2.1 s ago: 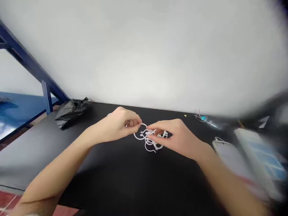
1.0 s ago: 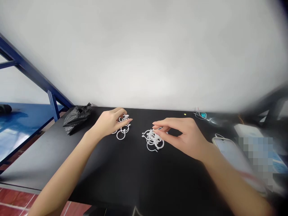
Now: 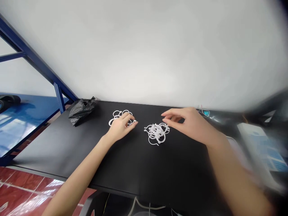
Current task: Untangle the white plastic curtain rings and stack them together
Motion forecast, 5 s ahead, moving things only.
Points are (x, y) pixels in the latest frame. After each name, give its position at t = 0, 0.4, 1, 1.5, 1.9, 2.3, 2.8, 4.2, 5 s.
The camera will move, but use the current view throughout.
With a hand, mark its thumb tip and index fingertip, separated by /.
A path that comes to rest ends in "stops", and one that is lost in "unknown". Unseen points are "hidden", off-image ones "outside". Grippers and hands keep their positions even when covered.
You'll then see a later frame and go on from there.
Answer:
tangled bunch of white curtain rings: (157, 133) (159, 133) (159, 133) (161, 133) (162, 133) (163, 134) (163, 138) (160, 140) (160, 140)
white plastic curtain ring: hidden hidden hidden hidden hidden (169, 124) (161, 126) (154, 126) (142, 129)
left hand: (136, 122)/(134, 121) (148, 128)/(152, 126) (147, 128)/(151, 125) (150, 128)/(152, 127) (151, 130)/(152, 130) (153, 134)/(155, 132) (161, 138)/(161, 131) (151, 123)/(151, 131) (138, 128)/(144, 136)
right hand: (165, 120)/(162, 120) (174, 129)/(171, 129) (170, 127)/(170, 129) (171, 127)/(173, 128) (172, 126)/(175, 127) (172, 125)/(176, 127) (167, 128)/(168, 127) (155, 124)/(153, 122) (143, 133)/(140, 134)

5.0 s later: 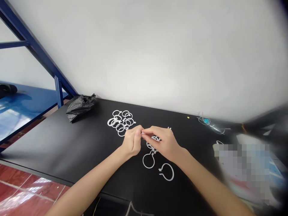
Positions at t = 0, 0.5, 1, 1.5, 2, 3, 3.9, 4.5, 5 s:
white plastic curtain ring: (142, 132) (126, 117) (127, 118) hidden hidden hidden hidden hidden hidden
white plastic curtain ring: (148, 161) (148, 161) (148, 161) (146, 162) (144, 127) (126, 116) hidden hidden hidden
white plastic curtain ring: hidden hidden hidden hidden hidden hidden (170, 134) (149, 127) (145, 130)
left hand: (139, 131)/(143, 140) (131, 114)/(130, 115) (130, 118)/(129, 118) (147, 126)/(147, 124) (147, 122)/(150, 126) (132, 114)/(128, 115) (142, 123)/(141, 124) (156, 139)/(149, 119) (148, 137)/(148, 123)
right hand: (144, 137)/(141, 137) (155, 125)/(153, 117) (156, 135)/(155, 136) (150, 153)/(147, 158) (149, 131)/(149, 127) (155, 123)/(154, 117) (173, 131)/(171, 131) (152, 128)/(159, 127) (148, 132)/(154, 134)

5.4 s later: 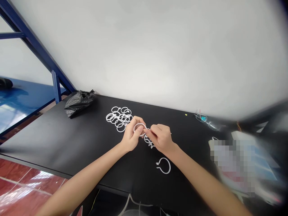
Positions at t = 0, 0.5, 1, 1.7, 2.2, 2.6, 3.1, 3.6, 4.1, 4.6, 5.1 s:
white plastic curtain ring: (140, 129) (142, 129) (145, 128) (122, 112) (120, 113) hidden hidden hidden hidden hidden hidden
white plastic curtain ring: hidden hidden hidden hidden (164, 132) (165, 132) (154, 126) (149, 118) (144, 127) (144, 126) (126, 116)
left hand: (141, 125)/(144, 126) (144, 119)/(148, 128) (144, 123)/(146, 130) (130, 111)/(125, 111) (127, 113)/(123, 113) (126, 111)/(124, 111) (145, 122)/(149, 123) (143, 118)/(144, 124) (144, 121)/(145, 129) (145, 122)/(144, 129) (132, 116)/(128, 113)
right hand: (146, 129)/(154, 139) (147, 127)/(153, 137) (147, 126)/(155, 136) (154, 116)/(163, 126) (160, 124)/(161, 125) (167, 131)/(165, 130) (155, 124)/(157, 125) (153, 125)/(152, 117) (146, 128)/(146, 129) (145, 128)/(146, 129) (151, 122)/(150, 121)

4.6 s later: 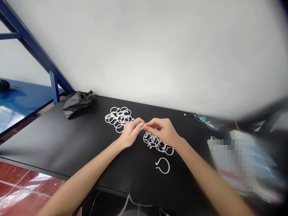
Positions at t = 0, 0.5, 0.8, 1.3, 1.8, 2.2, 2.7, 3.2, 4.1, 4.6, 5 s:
white plastic curtain ring: (143, 127) (124, 116) hidden hidden hidden hidden hidden hidden hidden hidden hidden
white plastic curtain ring: hidden (153, 133) (153, 133) (155, 130) (152, 130) (144, 119) (138, 127) (137, 128) (128, 114) hidden hidden
left hand: (143, 122)/(143, 129) (131, 116)/(127, 114) (130, 115)/(128, 114) (140, 121)/(140, 121) (152, 131)/(151, 134) (146, 121)/(143, 126) (140, 125)/(140, 126) (138, 125)/(140, 128) (134, 116)/(131, 112) (130, 118)/(126, 114) (132, 119)/(127, 114)
right hand: (144, 128)/(145, 129) (150, 123)/(149, 121) (157, 125)/(157, 125) (157, 127)/(157, 128) (152, 125)/(153, 126) (150, 125)/(148, 119) (143, 129)/(141, 129) (143, 130)/(143, 133) (149, 122)/(146, 123) (150, 123)/(148, 125) (154, 122)/(151, 122)

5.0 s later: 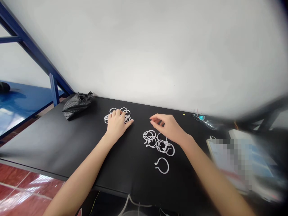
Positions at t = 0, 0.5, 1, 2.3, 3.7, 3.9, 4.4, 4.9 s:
white plastic curtain ring: (151, 135) (151, 135) (153, 130) (138, 127) (122, 117) hidden hidden hidden
white plastic curtain ring: hidden hidden hidden hidden (162, 137) (162, 137) (160, 134) (159, 131)
left hand: (132, 119)/(126, 115) (139, 120)/(137, 117) (149, 129)/(148, 131) (141, 124)/(142, 124) (129, 119)/(125, 116) (130, 119)/(125, 114) (152, 138)/(152, 131) (155, 138)/(155, 129)
right hand: (152, 122)/(150, 122) (152, 132)/(150, 131) (149, 125)/(149, 127) (142, 128)/(140, 128) (160, 130)/(157, 128) (167, 135)/(163, 133) (163, 132)/(162, 131) (157, 128)/(160, 128)

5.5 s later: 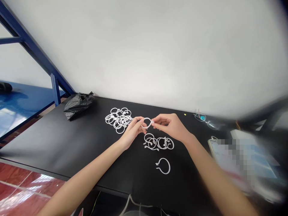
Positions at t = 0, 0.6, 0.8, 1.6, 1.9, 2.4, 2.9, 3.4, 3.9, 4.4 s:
white plastic curtain ring: (146, 123) (138, 127) (139, 126) (125, 119) (126, 121) (135, 127) (132, 127) stops
white plastic curtain ring: hidden hidden hidden (149, 138) (149, 138) (148, 136) (151, 127) (153, 126) (153, 122) (156, 118)
linked white curtain rings: hidden hidden hidden hidden (151, 144) (151, 144) (149, 135) (152, 130) (150, 133) (152, 139)
left hand: (144, 120)/(145, 121) (143, 125)/(142, 126) (146, 126)/(144, 124) (130, 119)/(126, 116) (130, 119)/(125, 115) (141, 129)/(141, 125) (141, 126)/(142, 123) (150, 135)/(152, 126) (151, 131)/(149, 135) (154, 137)/(151, 139)
right hand: (151, 125)/(150, 124) (146, 128)/(142, 130) (146, 126)/(143, 126) (152, 125)/(149, 122) (152, 130)/(150, 128) (153, 134)/(152, 135) (151, 124)/(152, 125) (152, 123)/(153, 123) (153, 118)/(156, 119) (157, 114)/(160, 116)

